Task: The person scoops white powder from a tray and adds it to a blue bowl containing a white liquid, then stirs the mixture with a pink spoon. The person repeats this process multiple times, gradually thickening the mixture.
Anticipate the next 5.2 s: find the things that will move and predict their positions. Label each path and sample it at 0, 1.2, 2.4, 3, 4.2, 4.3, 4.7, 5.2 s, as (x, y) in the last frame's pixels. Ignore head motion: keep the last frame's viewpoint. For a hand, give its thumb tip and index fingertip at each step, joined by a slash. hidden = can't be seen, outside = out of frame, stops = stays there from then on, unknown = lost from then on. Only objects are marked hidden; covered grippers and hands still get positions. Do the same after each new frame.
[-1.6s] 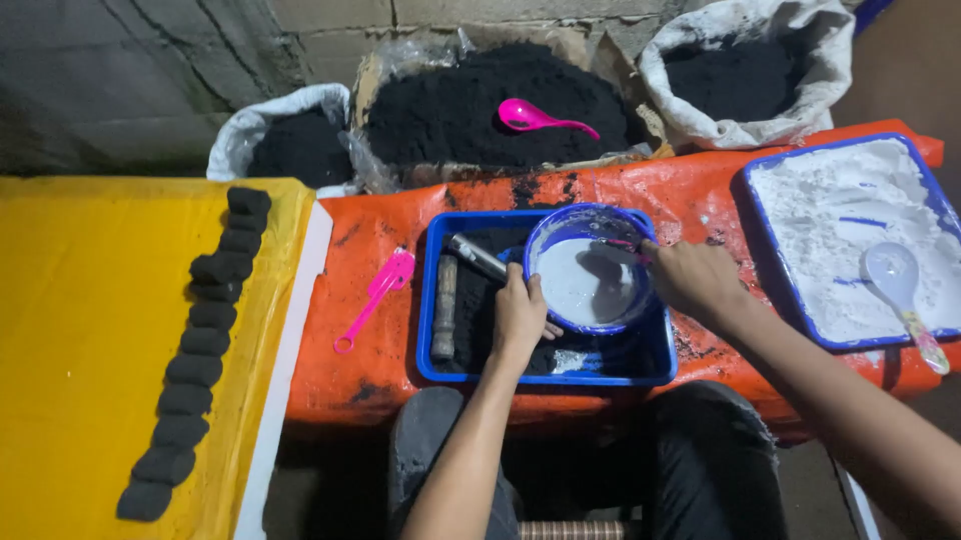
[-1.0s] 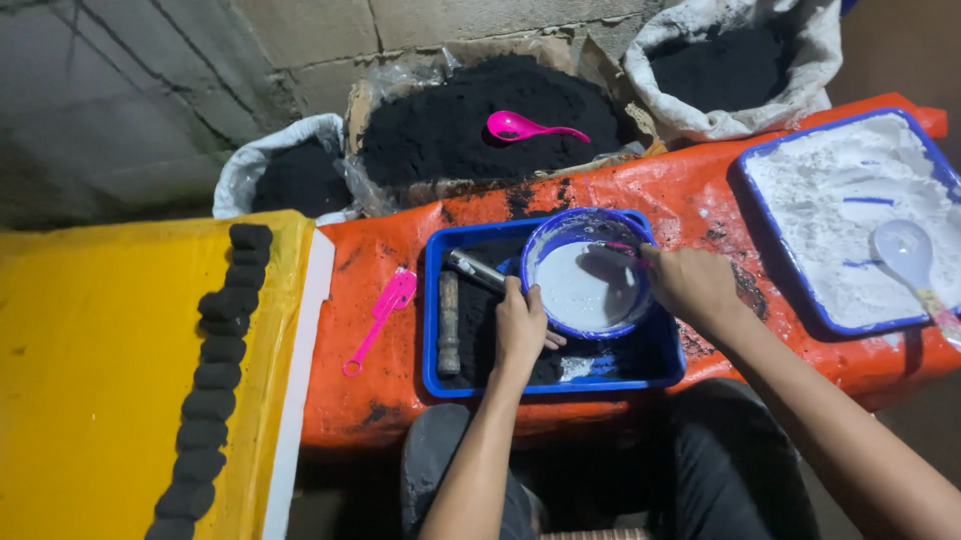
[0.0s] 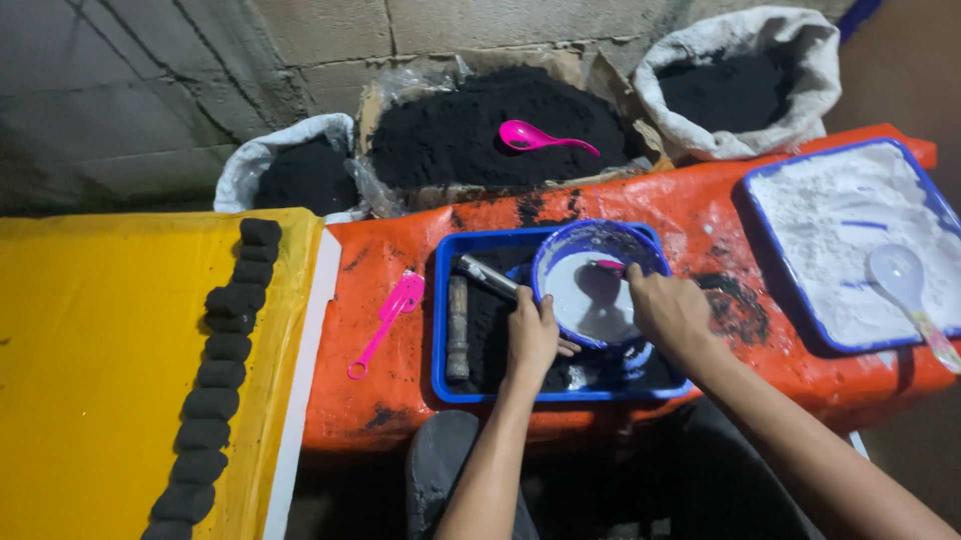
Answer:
pink mixing spoon: (622, 270) (639, 288) (607, 290) (610, 308) (625, 285) stops
right hand: (646, 297)/(637, 276) (654, 297)/(651, 293) (609, 295)/(602, 287) (653, 332)/(622, 303) (654, 287)/(667, 272) (662, 287)/(673, 279) (687, 336)/(696, 309) (632, 314)/(634, 276)

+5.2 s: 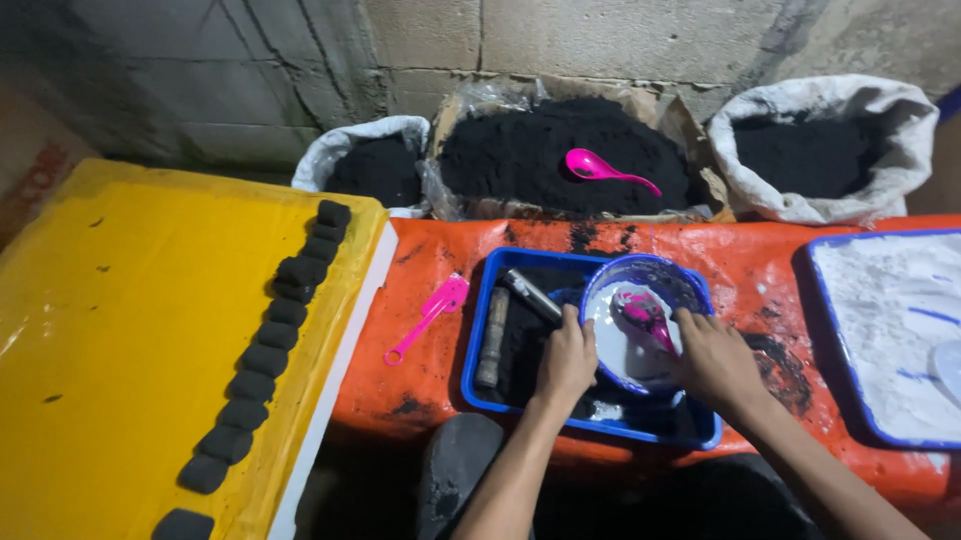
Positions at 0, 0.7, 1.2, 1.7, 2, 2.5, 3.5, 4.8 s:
pink mixing spoon: (659, 328) (655, 291) (639, 315) (633, 345) (654, 319) (648, 280) (687, 353) (645, 336)
left hand: (592, 323)/(582, 317) (581, 314)/(573, 306) (583, 307)/(570, 306) (579, 308)/(574, 308) (590, 301)/(584, 295) (593, 305)/(590, 300) (591, 315)/(590, 315) (584, 310)/(584, 317)
right hand: (667, 357)/(675, 321) (667, 305)/(665, 302) (638, 316)/(636, 315) (661, 356)/(643, 345) (706, 317)/(670, 298) (700, 299)/(660, 267) (685, 367)/(685, 369) (640, 345)/(638, 354)

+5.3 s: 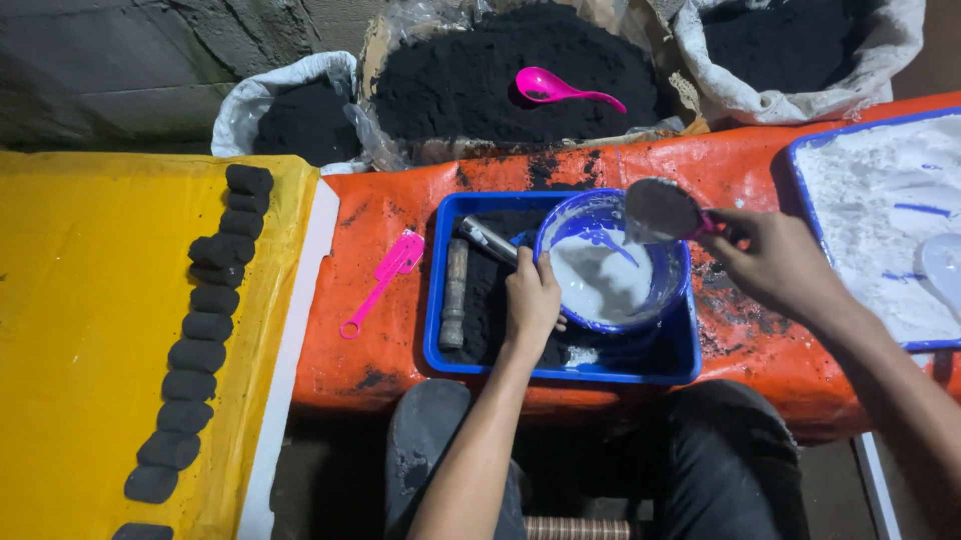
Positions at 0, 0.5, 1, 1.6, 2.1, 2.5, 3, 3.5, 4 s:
round blue bowl: (611, 261) (610, 262) (612, 261) (614, 259) (611, 261) (612, 258) (617, 261) (617, 260) (609, 239)
pink mixing spoon: (703, 224) (747, 182) (712, 182) (655, 231) (627, 235) (613, 263) (612, 289) (621, 303) (629, 266)
left hand: (543, 255)/(543, 256) (544, 254)/(542, 264) (544, 251)/(539, 256) (554, 251)/(539, 249) (552, 252)/(532, 245) (552, 248)/(536, 242) (550, 246)/(547, 243) (555, 238)/(551, 234) (555, 234)/(550, 221)
right hand: (702, 236)/(698, 217) (763, 205)/(756, 188) (751, 202)/(736, 171) (650, 245)/(664, 248) (618, 250)/(626, 243) (615, 276)/(608, 263) (633, 305)/(621, 287) (660, 318)/(628, 291) (683, 280)/(649, 251)

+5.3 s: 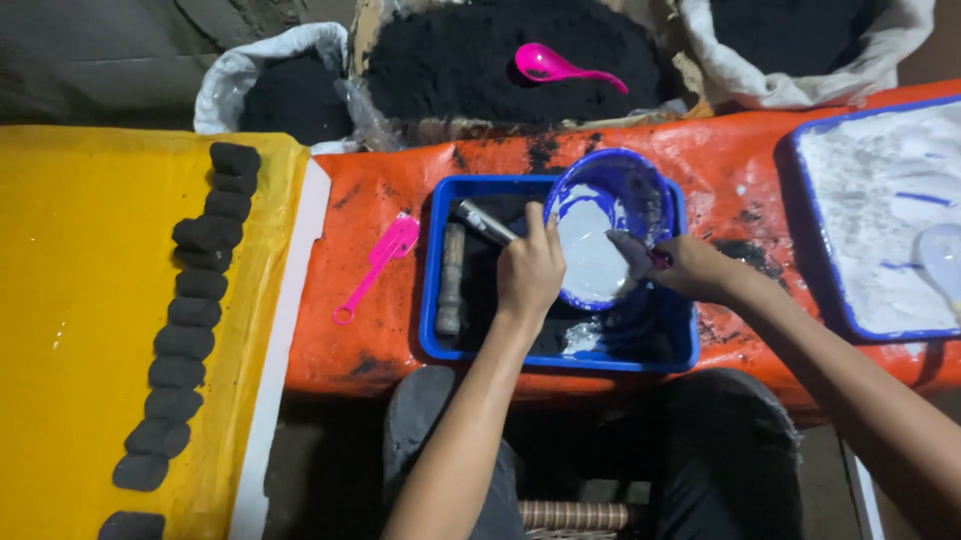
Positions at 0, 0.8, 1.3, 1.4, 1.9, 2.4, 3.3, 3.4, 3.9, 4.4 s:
pink mixing spoon: (656, 258) (604, 257) (635, 219) (665, 201) (743, 159) (758, 135) (672, 194) (656, 210) (655, 233) (655, 233)
left hand: (556, 224)/(546, 213) (540, 226)/(528, 218) (529, 227)/(525, 230) (535, 230)/(535, 237) stops
right hand: (649, 277)/(660, 271) (595, 277)/(601, 284) (620, 234)/(619, 242) (651, 222)/(648, 230) (750, 174)/(760, 163) (773, 146)/(783, 134) (679, 205)/(707, 197) (660, 216)/(675, 205) (623, 363)/(633, 365) (619, 336)/(620, 333)

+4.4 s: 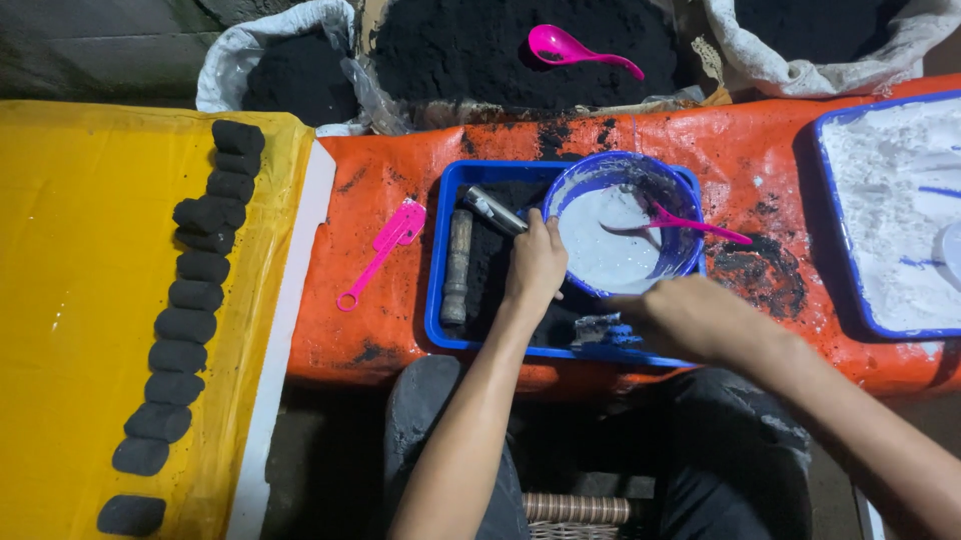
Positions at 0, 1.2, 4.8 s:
white ladle with floral handle: (954, 258) (954, 258) outside
right hand: (634, 328)/(634, 325) (616, 234)/(602, 215) outside

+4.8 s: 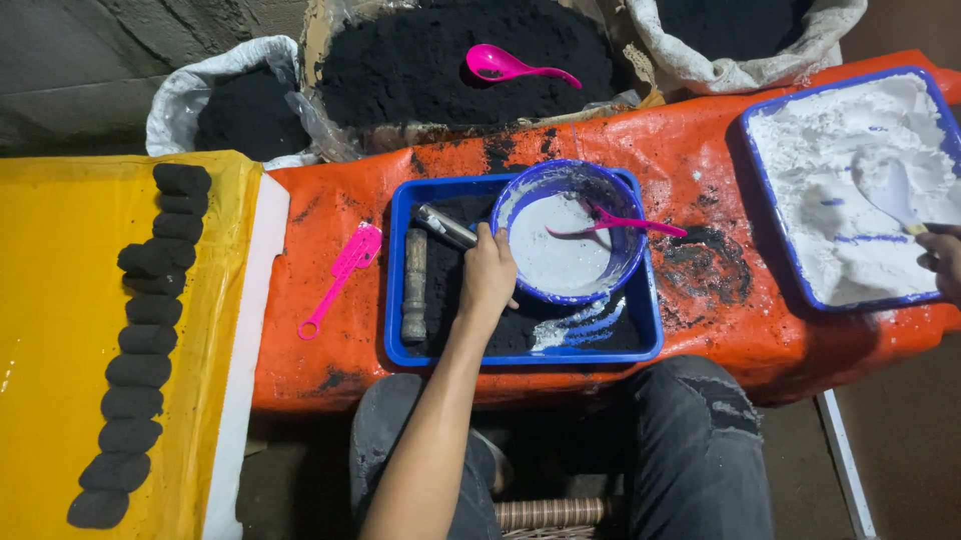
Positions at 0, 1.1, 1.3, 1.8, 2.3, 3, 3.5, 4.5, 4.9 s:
round blue bowl: (569, 233) (566, 232) (568, 232) (564, 233) (562, 232) (570, 245) (581, 254) (576, 246) (576, 245)
pink mixing spoon: (613, 222) (613, 222) (613, 222) (613, 222) (600, 221) (598, 236) (617, 242) (626, 252) (581, 267)
white ladle with floral handle: (904, 214) (724, 191) (875, 204) (841, 254) stops
right hand: (921, 236)/(922, 232) (747, 216)/(744, 218) (889, 216)/(895, 218) (709, 228)/(724, 224) (613, 236)/(619, 207) (620, 239)/(605, 224) (651, 248)/(631, 236) (665, 267)/(632, 259) (616, 285)/(591, 285)

